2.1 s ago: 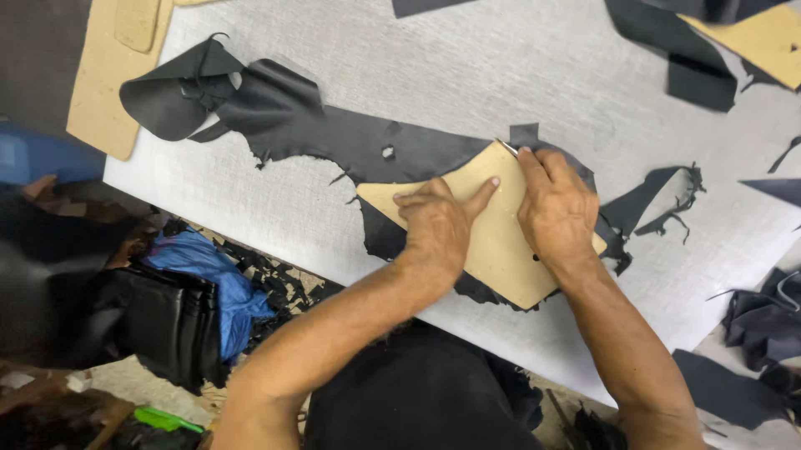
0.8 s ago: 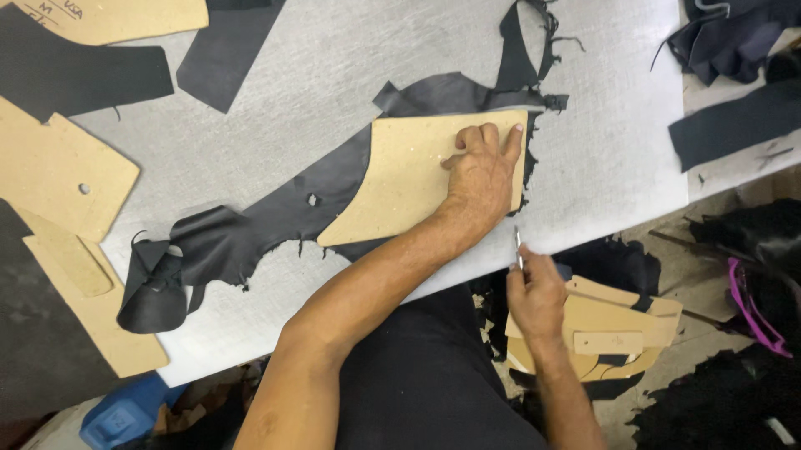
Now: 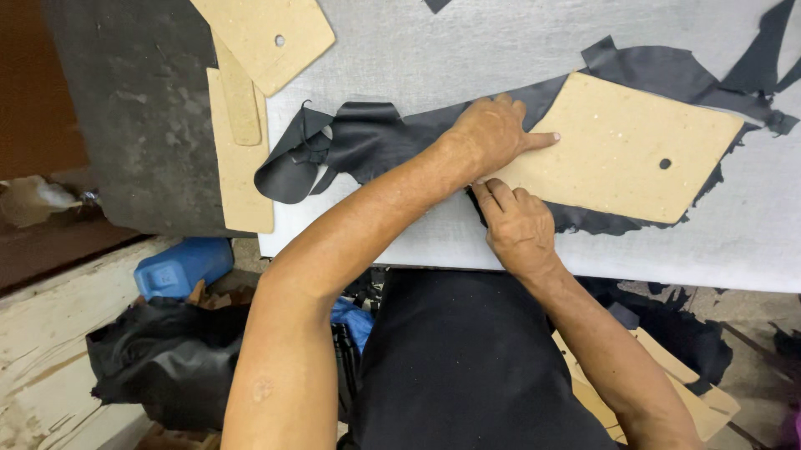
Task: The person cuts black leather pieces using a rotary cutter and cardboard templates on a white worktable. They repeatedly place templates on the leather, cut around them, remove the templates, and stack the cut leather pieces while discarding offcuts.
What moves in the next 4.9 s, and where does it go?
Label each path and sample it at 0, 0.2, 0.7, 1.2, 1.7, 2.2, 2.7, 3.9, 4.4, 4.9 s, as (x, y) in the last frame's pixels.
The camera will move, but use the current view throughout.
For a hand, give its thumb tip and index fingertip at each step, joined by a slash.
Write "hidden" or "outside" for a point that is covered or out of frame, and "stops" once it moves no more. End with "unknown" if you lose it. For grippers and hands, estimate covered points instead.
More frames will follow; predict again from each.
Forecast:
slim metal cutting knife: (502, 202) (469, 186) (564, 205) (678, 221) (673, 165) (655, 192) hidden hidden (726, 135) (661, 290)
large pointed cardboard template: (619, 148) (619, 148) (619, 148) (619, 148) (598, 100) outside stops
large pointed black leather panel: hidden hidden hidden hidden (576, 151) (573, 142) (661, 98) outside outside outside
forked black leather offcut: (713, 85) (713, 85) (713, 85) (713, 85) (713, 85) (713, 85) (713, 85) (713, 85) (707, 109) hidden
left hand: (502, 143)/(552, 134) (497, 145)/(547, 137) (468, 142)/(530, 137) (487, 152)/(529, 127) (494, 134)/(482, 125) (407, 43)/(423, 6) (484, 156)/(498, 140) (429, 113)/(432, 112) (439, 93)/(440, 102) (532, 191)/(537, 134)
right hand: (495, 205)/(477, 180) (488, 207)/(476, 182) (601, 234)/(579, 205) (717, 250)/(694, 219) (654, 171)/(680, 172) (632, 196)/(662, 183) outside outside (712, 144)/(733, 150) (649, 302)/(666, 306)

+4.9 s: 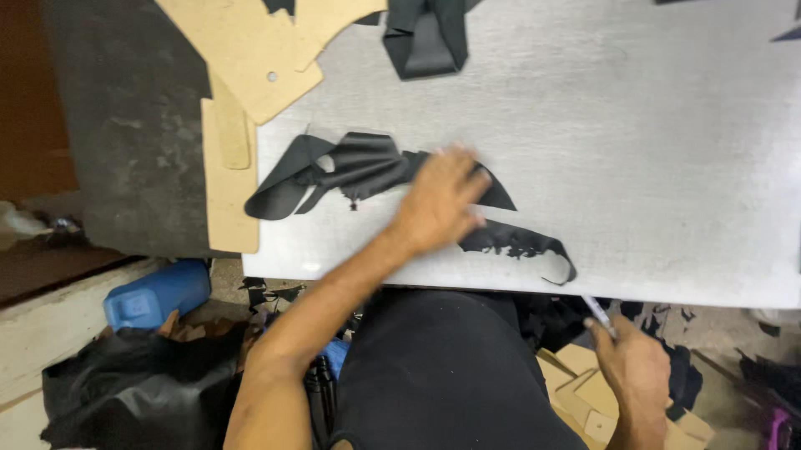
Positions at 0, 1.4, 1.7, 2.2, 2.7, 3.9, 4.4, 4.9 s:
slim metal cutting knife: (598, 312) (558, 237) (655, 221) (534, 206) hidden (687, 95) (627, 90) (577, 85)
long irregular black leather piece: (382, 166) (439, 224) (435, 216) (434, 192) (667, 214) (589, 157) (558, 160) (538, 118)
left hand: (481, 222)/(482, 173) (350, 193)/(334, 191) (321, 122)/(361, 155) (342, 112)/(330, 101) (481, 237)/(482, 229) (526, 251)/(523, 187) (517, 255)/(523, 195) (498, 243)/(499, 186)
right hand: (589, 324)/(604, 328) (548, 239)/(558, 240) (624, 219)/(636, 207) (537, 213)/(545, 208) (780, 96)/(776, 87) (645, 119)/(718, 96) unknown

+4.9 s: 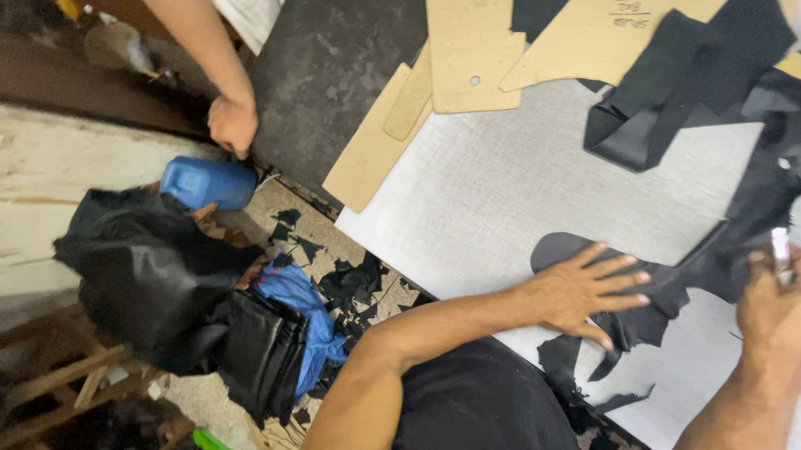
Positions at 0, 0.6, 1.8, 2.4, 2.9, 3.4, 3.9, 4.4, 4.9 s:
slim metal cutting knife: (781, 254) (740, 386) (769, 357) (702, 309) (714, 322) (738, 357) (727, 416) (604, 308) (630, 308)
small narrow cardboard template: (409, 98) (470, 100) (687, 313) (711, 320) stops
long irregular black leather piece: (713, 256) outside stops
left hand: (604, 344)/(642, 295) (452, 130)/(445, 104) (679, 392)/(702, 338) (656, 386)/(651, 318) (655, 369)/(666, 322) (677, 353)/(733, 338) (694, 337)/(713, 335) (669, 305)/(675, 310) (638, 292)/(698, 310)
right hand: (770, 319)/(778, 320) (716, 372)/(715, 388) (752, 361)/(754, 367) (725, 335)/(721, 310) (751, 369)/(739, 330) (725, 377)/(745, 357) outside/(733, 435) (599, 301)/(609, 290) (646, 337)/(636, 314)

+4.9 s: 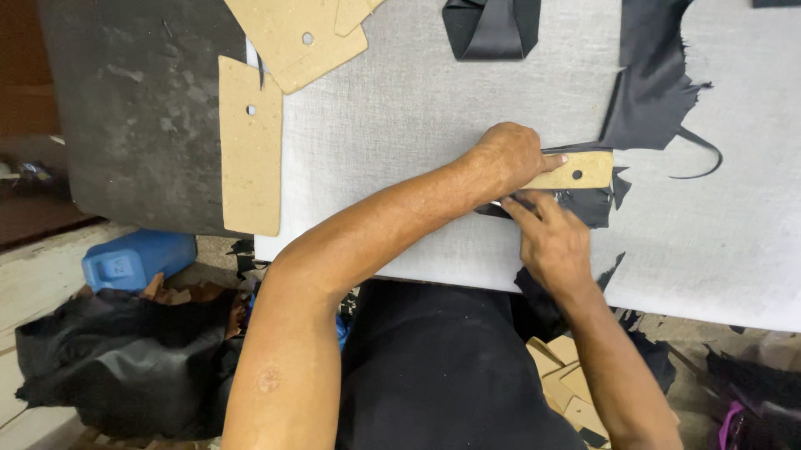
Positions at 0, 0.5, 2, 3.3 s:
slim metal cutting knife: (497, 202) hidden outside (740, 335)
long irregular black leather piece: (651, 85) (651, 85) (636, 44) (594, 275)
left hand: (506, 176)/(563, 162) (487, 177)/(547, 168) (614, 111)/(595, 98) (510, 257)/(527, 212)
right hand: (522, 221)/(504, 205) (565, 209)/(534, 190) outside (702, 313)/(710, 321)

